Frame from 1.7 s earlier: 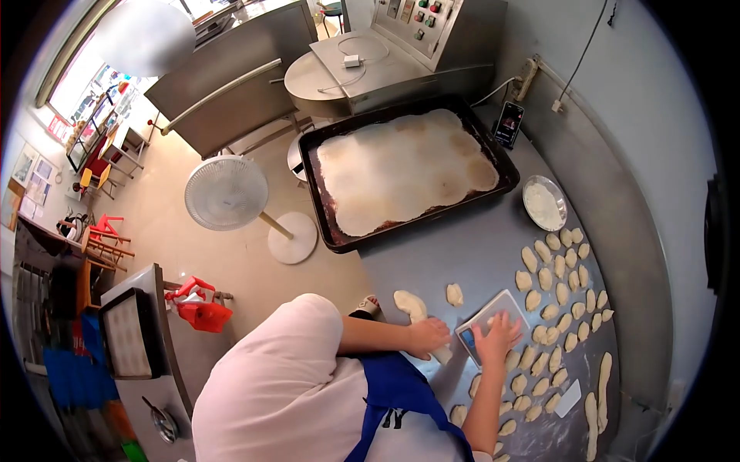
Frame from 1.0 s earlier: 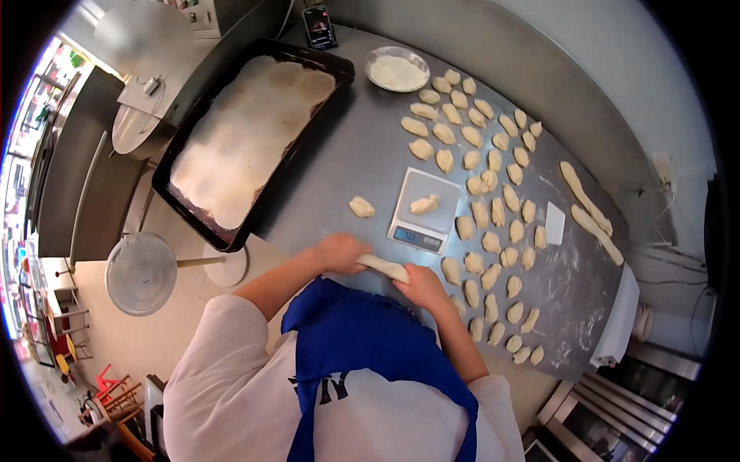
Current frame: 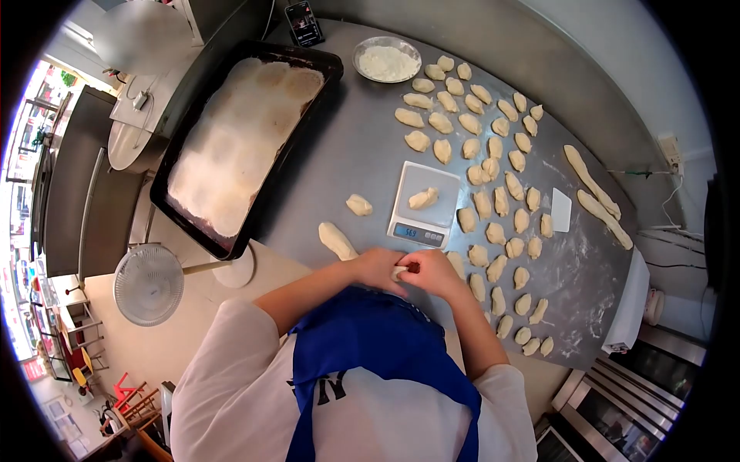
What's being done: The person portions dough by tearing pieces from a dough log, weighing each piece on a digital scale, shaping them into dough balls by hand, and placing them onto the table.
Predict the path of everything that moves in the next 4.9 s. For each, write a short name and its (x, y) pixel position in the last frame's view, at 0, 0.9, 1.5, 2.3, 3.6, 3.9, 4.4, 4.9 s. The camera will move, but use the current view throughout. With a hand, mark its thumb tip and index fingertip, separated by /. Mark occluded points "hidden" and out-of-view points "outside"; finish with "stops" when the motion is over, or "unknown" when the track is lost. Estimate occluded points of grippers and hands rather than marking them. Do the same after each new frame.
short dough log: (399, 273) (388, 258) (391, 262) (399, 268) (390, 261) (365, 270) (372, 263) (380, 256)
small dough piece: (423, 198) (421, 201) (540, 280) stops
small dough piece: hidden hidden hidden hidden hidden hidden (398, 224) (432, 187)
left hand: (401, 289)/(404, 270) (387, 273)/(387, 251) (394, 278)/(395, 259) (388, 281)/(387, 269) (395, 275)/(391, 267) (398, 279)/(394, 279) (397, 270)/(396, 248) (387, 265)/(384, 251)
right hand: (402, 275)/(402, 267) (427, 202)/(430, 194) (391, 273)/(390, 247) (417, 247)/(423, 234) (399, 270)/(400, 260) (403, 269)/(406, 267) (386, 239)/(401, 204) (383, 261)/(384, 243)

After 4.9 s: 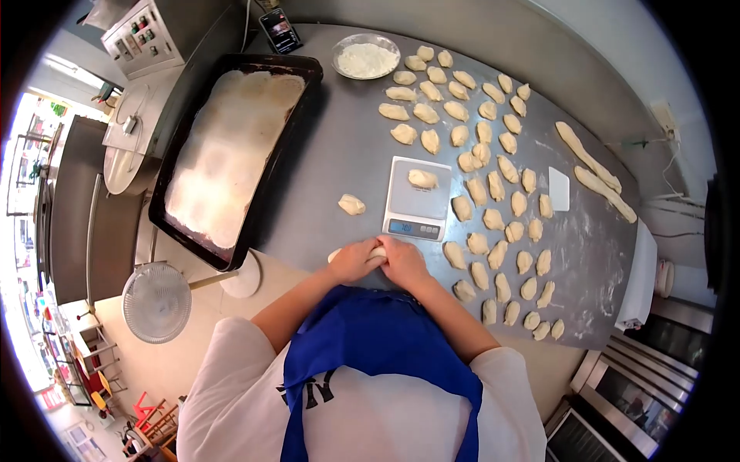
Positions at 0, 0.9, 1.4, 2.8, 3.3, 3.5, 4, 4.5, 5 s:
short dough log: (376, 253) (385, 272) (373, 250) (374, 246) (376, 246) (376, 245) (378, 244) (379, 244) (387, 266)
small dough piece: (422, 178) (422, 178) (422, 178) (422, 178) (422, 178) (422, 178) (422, 178) (568, 260) (560, 261)
small dough piece: hidden hidden (431, 259) (421, 259) (419, 258) (419, 259) (409, 192) (422, 193) (422, 193)
left hand: (384, 261)/(380, 248) (385, 271)/(377, 265) (372, 255)/(375, 240) (369, 260)/(368, 239) (371, 256)/(370, 241) (370, 257)/(368, 242) (374, 258)/(372, 243) (374, 256)/(373, 241) (397, 281)/(399, 259)
right hand: (379, 258)/(378, 240) (392, 276)/(393, 271) (384, 263)/(381, 245) (439, 203)/(446, 199) (418, 269)/(423, 251) (423, 270)/(428, 252) (404, 199)/(414, 187) (563, 267)/(567, 263) (390, 268)/(386, 242)

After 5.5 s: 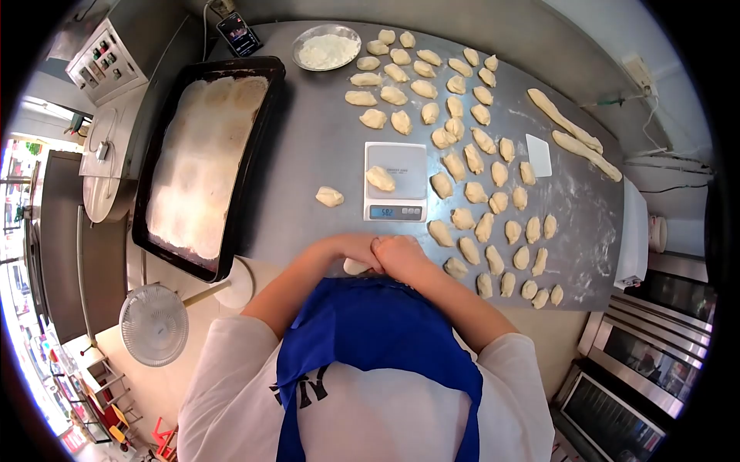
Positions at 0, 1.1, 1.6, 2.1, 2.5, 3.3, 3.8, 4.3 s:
short dough log: (356, 266) (351, 236) (378, 250) (362, 254) (366, 253) (362, 250) (361, 261) (367, 259)
small dough piece: (380, 178) (380, 178) (380, 178) (380, 178) (380, 178) (395, 159) (349, 221) (349, 221)
left hand: (383, 267)/(377, 269) (349, 250)/(342, 235) (393, 260)/(389, 261) (375, 263)/(366, 270) (360, 252)/(354, 251) (368, 258)/(366, 247) (368, 268)/(367, 243) (375, 269)/(377, 248)
right hand: (383, 259)/(382, 251) (389, 212)/(393, 200) (381, 259)/(374, 237) (372, 254)/(372, 248) (369, 254)/(368, 249) (396, 168)/(398, 165) (364, 263)/(364, 256) (371, 260)/(370, 254)

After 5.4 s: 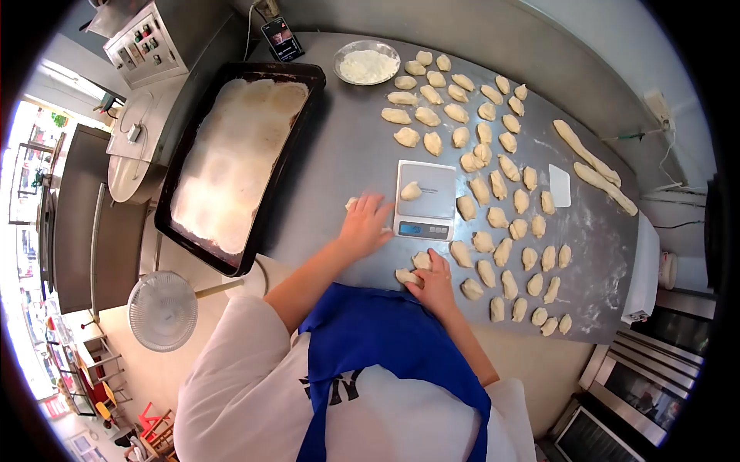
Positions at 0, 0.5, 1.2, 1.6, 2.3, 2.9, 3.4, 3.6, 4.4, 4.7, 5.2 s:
long dough log: (606, 187) (606, 187) (606, 187) (606, 187) (606, 187) (606, 187) (606, 187) (606, 187) (588, 185) (590, 182) (589, 199)
white plastic dough scraper: (560, 186) (560, 186) (560, 186) (560, 186) (560, 186) (560, 186) (575, 196) (609, 231) (624, 212) (618, 204) (610, 199)
small dough piece: hidden (369, 242) (365, 260) (489, 316) (598, 339) (599, 331) stops
small dough piece: (351, 203) (351, 203) (352, 251) (480, 321) (597, 335) hidden hidden hidden hidden hidden hidden
small dough piece: (407, 277) (447, 279) (585, 325) stops
small dough piece: (421, 261) (464, 276) (575, 327) stops
left hand: (388, 230)/(391, 200) (357, 245)/(363, 236) (357, 260)/(360, 260) (488, 321)/(488, 316) (559, 367)/(562, 360) (588, 225)/(577, 210) (587, 198)/(573, 191) (619, 228)/(609, 227) (597, 272)/(591, 267) (607, 249)/(599, 242) (610, 235)/(605, 213)
right hand: (409, 284)/(415, 274) (455, 297)/(463, 291) (588, 323)/(585, 327) (525, 337)/(529, 313) (594, 338)/(606, 332) (619, 302)/(626, 293) (611, 262)/(612, 251) (617, 231)/(611, 222) (627, 209)/(623, 207) (619, 203)/(616, 200) (619, 198)/(614, 197)

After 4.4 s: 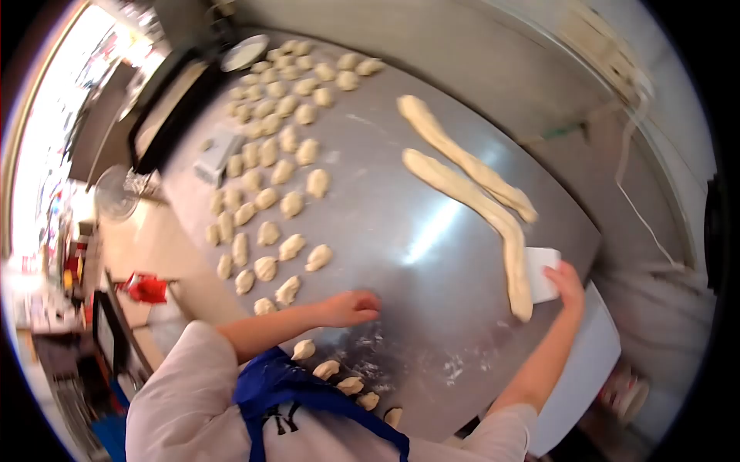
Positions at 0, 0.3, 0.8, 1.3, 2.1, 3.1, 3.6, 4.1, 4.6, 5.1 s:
long dough log: (495, 215) (488, 206) (468, 227) (449, 224) (408, 236) (389, 283) (279, 292) (150, 205) (170, 184) (171, 187)
white plastic dough scraper: (541, 274) (517, 248) (507, 238) (477, 216) (439, 206) (281, 278) stops
left hand: (376, 316)/(378, 306) (412, 292)/(413, 278) (440, 278)/(441, 237) (410, 228)/(394, 198) (352, 185)/(370, 189) (316, 257)/(335, 255) (182, 221)/(197, 228) (127, 182)/(133, 169) (178, 194)/(183, 181) (175, 165)/(181, 171)
right hand: (545, 269)/(542, 264) (514, 245)/(512, 239) (518, 237)/(517, 237) (486, 212)/(485, 213) (448, 195)/(456, 199) (432, 317)/(458, 311) (384, 328)/(391, 319) (164, 227)/(166, 220) (180, 193)/(188, 175) (167, 208)/(170, 198)

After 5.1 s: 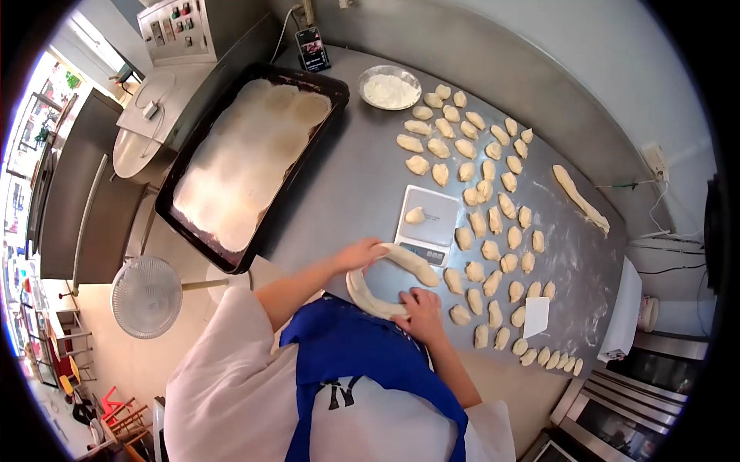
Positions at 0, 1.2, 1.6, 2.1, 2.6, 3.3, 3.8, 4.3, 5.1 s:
short dough log: (414, 215) (414, 215) (414, 215) (414, 215) (414, 215) (414, 215) (409, 216) (420, 252) (453, 274)
long dough log: (356, 281) (357, 275) (359, 283) (355, 263) (358, 281) (364, 284) (371, 286) (371, 286) (360, 273)
left hand: (388, 251)/(383, 256) (401, 287)/(398, 272) (380, 285)/(378, 277) (396, 284)/(391, 275) (381, 279)/(384, 259) (393, 298)/(394, 284) (390, 258)/(391, 240) (409, 260)/(413, 249) (410, 293)/(411, 274)
right hand: (397, 313)/(407, 298) (410, 289)/(416, 269) (413, 283)/(418, 279) (407, 290)/(407, 281) (406, 254)/(410, 229) (412, 288)/(414, 281) (417, 220)/(409, 206) (419, 252)/(420, 247) (459, 266)/(458, 260)

